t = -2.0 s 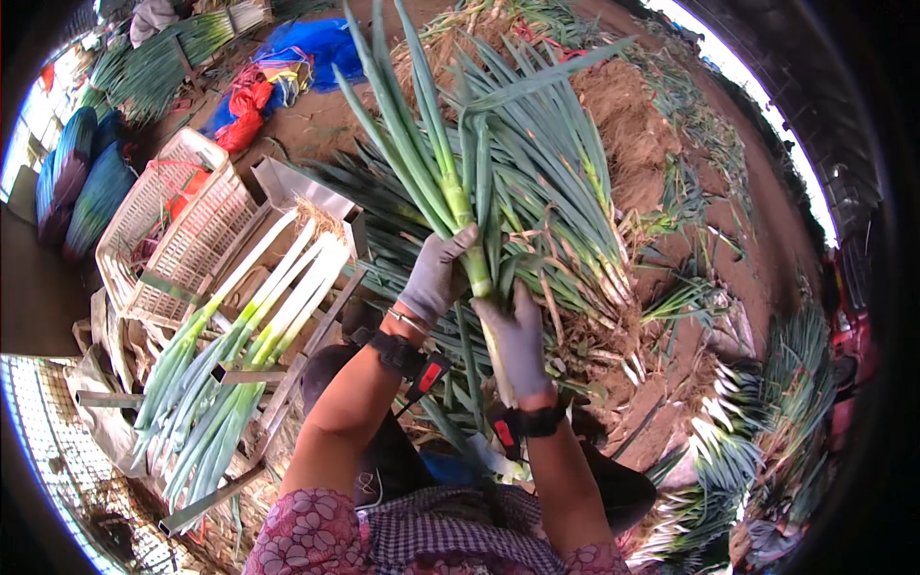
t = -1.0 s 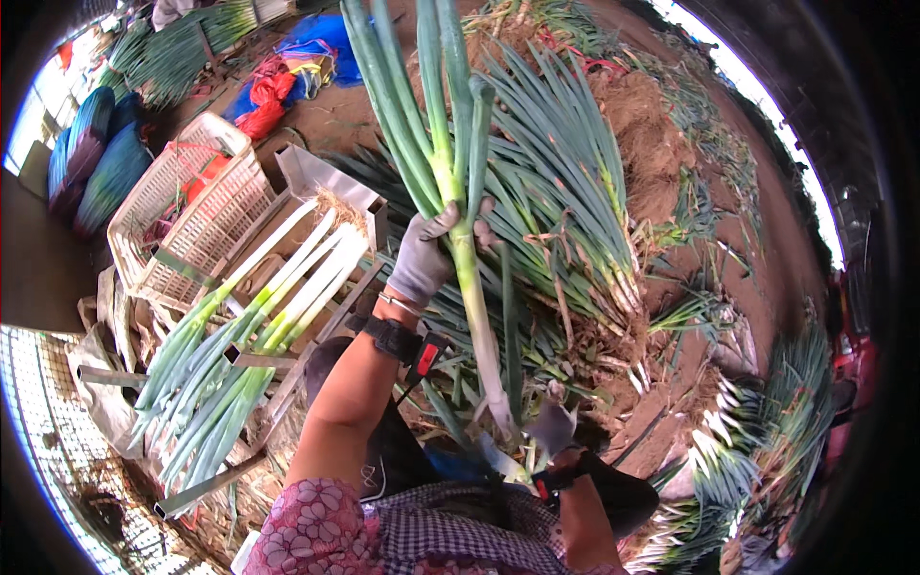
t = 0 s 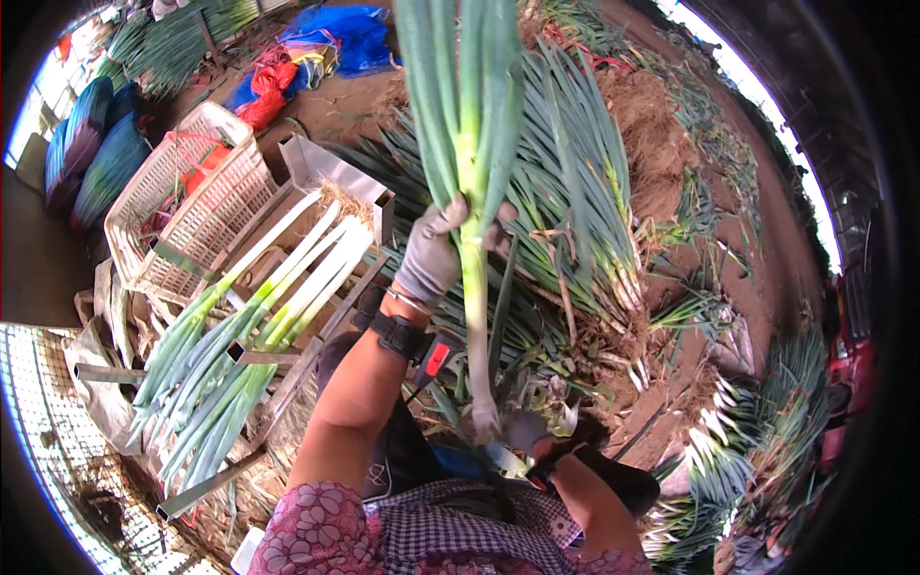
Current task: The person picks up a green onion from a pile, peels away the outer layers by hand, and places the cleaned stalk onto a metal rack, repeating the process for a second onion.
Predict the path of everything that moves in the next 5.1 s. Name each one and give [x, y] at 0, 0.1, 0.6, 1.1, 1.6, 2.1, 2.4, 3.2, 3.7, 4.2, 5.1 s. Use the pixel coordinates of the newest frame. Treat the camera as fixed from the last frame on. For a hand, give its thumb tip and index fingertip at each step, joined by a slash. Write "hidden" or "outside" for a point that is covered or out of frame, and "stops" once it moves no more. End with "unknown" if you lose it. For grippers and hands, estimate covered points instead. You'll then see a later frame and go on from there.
large green onion: [469, 175] [460, 182] [452, 211] [406, 210] [427, 248] [747, 367] [742, 448] hidden hidden hidden hidden
large green onion: hidden hidden hidden hidden hidden hidden hidden hidden hidden [563, 251] [678, 210]
left hand: [448, 197]/[493, 200] [442, 188]/[475, 183] [502, 258]/[500, 266] [466, 251]/[466, 258] [459, 255]/[465, 256] [712, 389]/[732, 364] [629, 391]/[635, 376] [507, 365]/[508, 357] [516, 376]/[525, 362] [512, 377]/[519, 359] [556, 317]/[556, 287]
right hand: [494, 415]/[500, 403] [502, 403]/[508, 387] [524, 350]/[510, 351] [521, 453]/[529, 428] [519, 378]/[522, 375] [623, 394]/[626, 386] [700, 416]/[699, 415] [577, 329]/[590, 316] [576, 309]/[587, 298] [591, 290]/[601, 284] [784, 316]/[795, 293]

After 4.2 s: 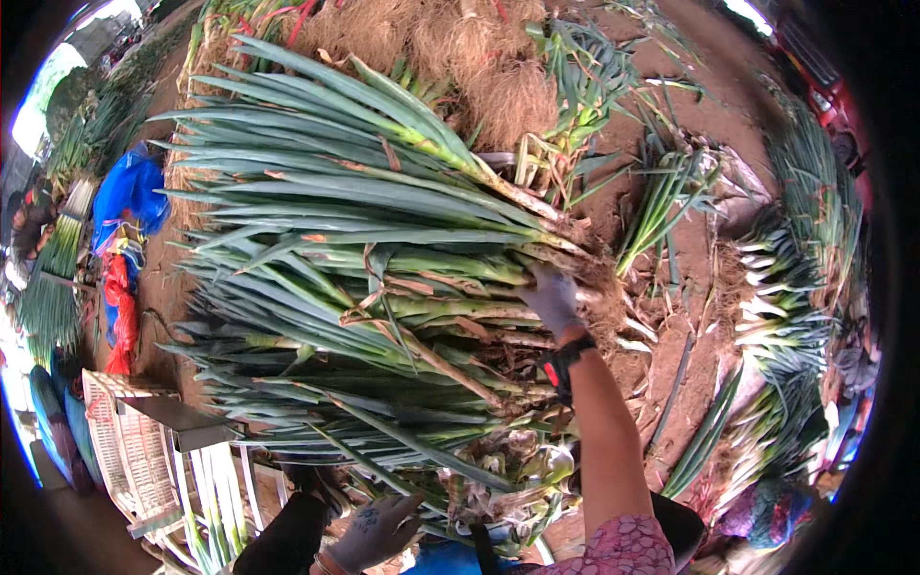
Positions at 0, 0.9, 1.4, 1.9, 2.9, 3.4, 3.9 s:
large green onion: [448, 264] [274, 520] [244, 462] [284, 440] [199, 458] [219, 469] [220, 467]
left hand: [418, 524]/[422, 496] [407, 477]/[397, 420] [261, 484]/[298, 449] [290, 475]/[299, 461] [216, 522]/[236, 482] [238, 496]/[260, 475] [244, 497]/[252, 455]

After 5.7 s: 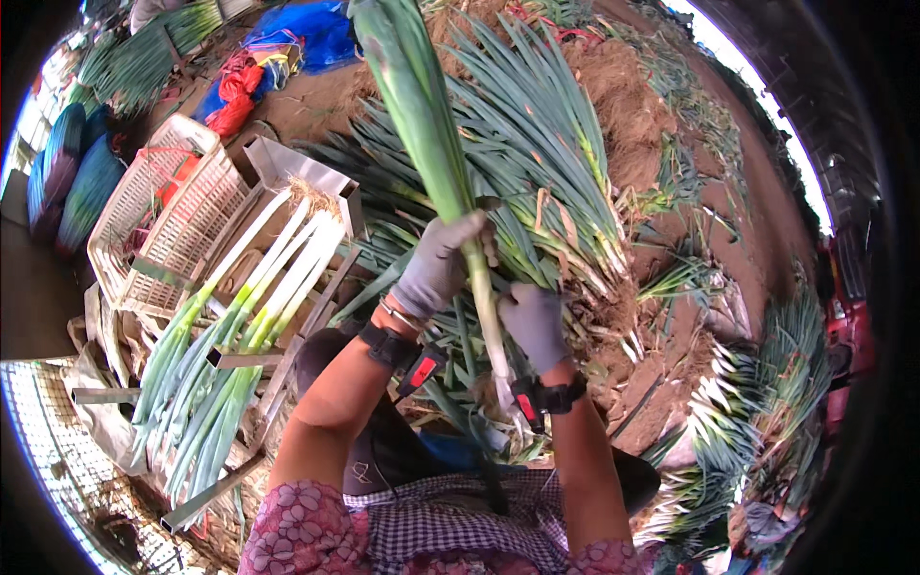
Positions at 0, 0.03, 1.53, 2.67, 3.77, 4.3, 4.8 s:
large green onion: [454, 204] [451, 203] [365, 205] [465, 214] [422, 229] [525, 278] [603, 212]
left hand: [478, 216]/[498, 210] [470, 211]/[492, 205] [391, 196]/[425, 181] [493, 245]/[492, 256] [440, 244]/[446, 247] [581, 326]/[572, 312] [664, 232]/[657, 149]
right hand: [504, 295]/[509, 297] [504, 299]/[506, 299] [522, 333]/[525, 315] [528, 395]/[532, 370] [495, 413]/[498, 398] [530, 326]/[539, 307] [699, 273]/[690, 231]

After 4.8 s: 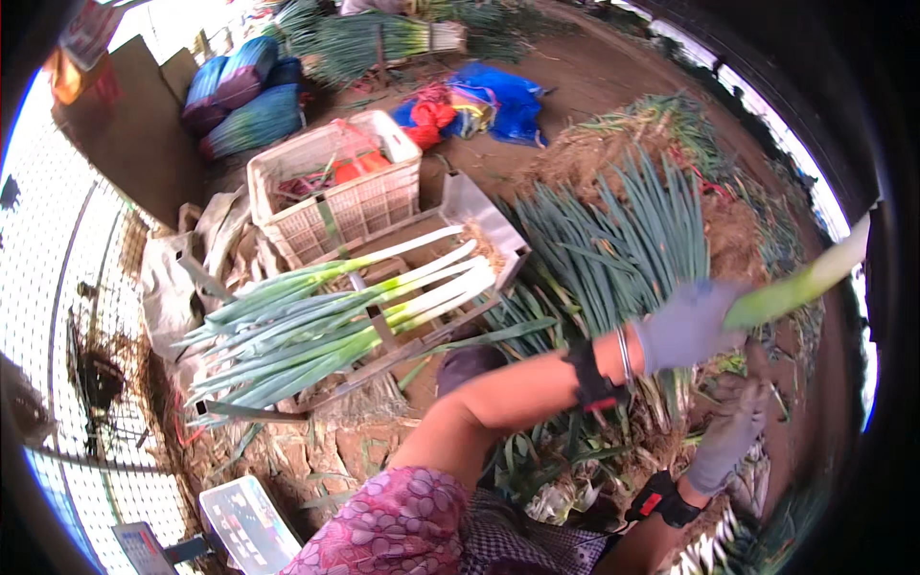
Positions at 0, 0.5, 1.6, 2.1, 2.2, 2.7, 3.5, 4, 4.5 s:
large green onion: [704, 319] [287, 266] hidden hidden hidden hidden hidden hidden hidden
large green onion: hidden hidden [597, 367] [622, 316] [621, 311] [606, 275] [615, 296] [590, 271] [600, 298]
left hand: [734, 340]/[744, 288] [291, 259]/[289, 259] [469, 271]/[492, 247] [629, 331]/[631, 332] [626, 325]/[629, 320] [611, 285]/[614, 283] [608, 313]/[613, 312] [588, 288]/[594, 290] [618, 335]/[618, 331]
right hand: [748, 382]/[750, 354] [587, 409]/[581, 406] [607, 420]/[619, 418] [614, 391]/[630, 383] [610, 363]/[626, 355] [562, 445]/[575, 426] [594, 357]/[596, 346] [553, 467]/[566, 455] [589, 383]/[599, 371]

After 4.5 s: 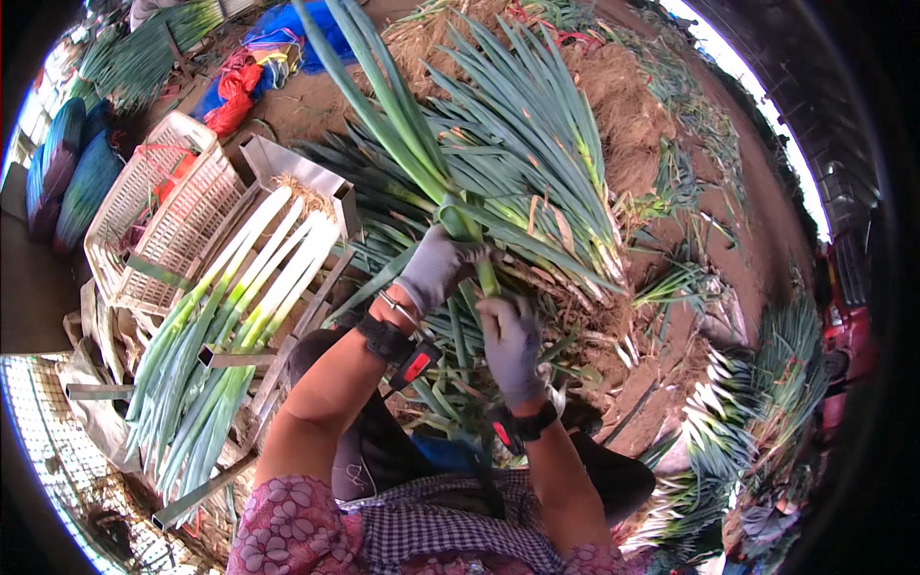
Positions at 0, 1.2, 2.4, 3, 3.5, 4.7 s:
large green onion: [453, 211] [476, 200] [443, 181] [448, 185] [434, 204] [505, 313]
left hand: [493, 250]/[493, 243] [509, 259]/[505, 237] [467, 188]/[453, 179] [483, 241]/[481, 255] [484, 230]/[496, 242] [562, 372]/[569, 342]
right hand: [484, 315]/[489, 298] [507, 292]/[526, 274] [523, 355]/[528, 348] [485, 370]/[496, 374] [515, 333]/[515, 306] [655, 360]/[644, 366]

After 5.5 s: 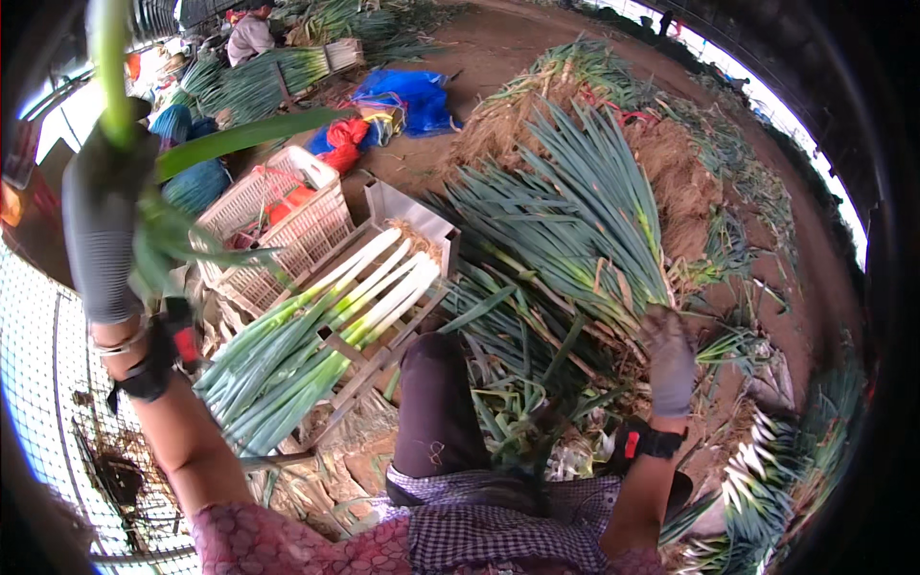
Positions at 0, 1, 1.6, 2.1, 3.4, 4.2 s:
left hand: [145, 138]/[143, 115] [423, 233]/[432, 217] [555, 335]/[563, 316] [560, 340]/[564, 328] [578, 368]/[582, 371] [562, 391]/[566, 388]
right hand: [679, 314]/[660, 307] [598, 408]/[600, 413] [610, 370]/[626, 361] [615, 356]/[625, 352] [595, 387]/[598, 390] [558, 366]/[566, 359]

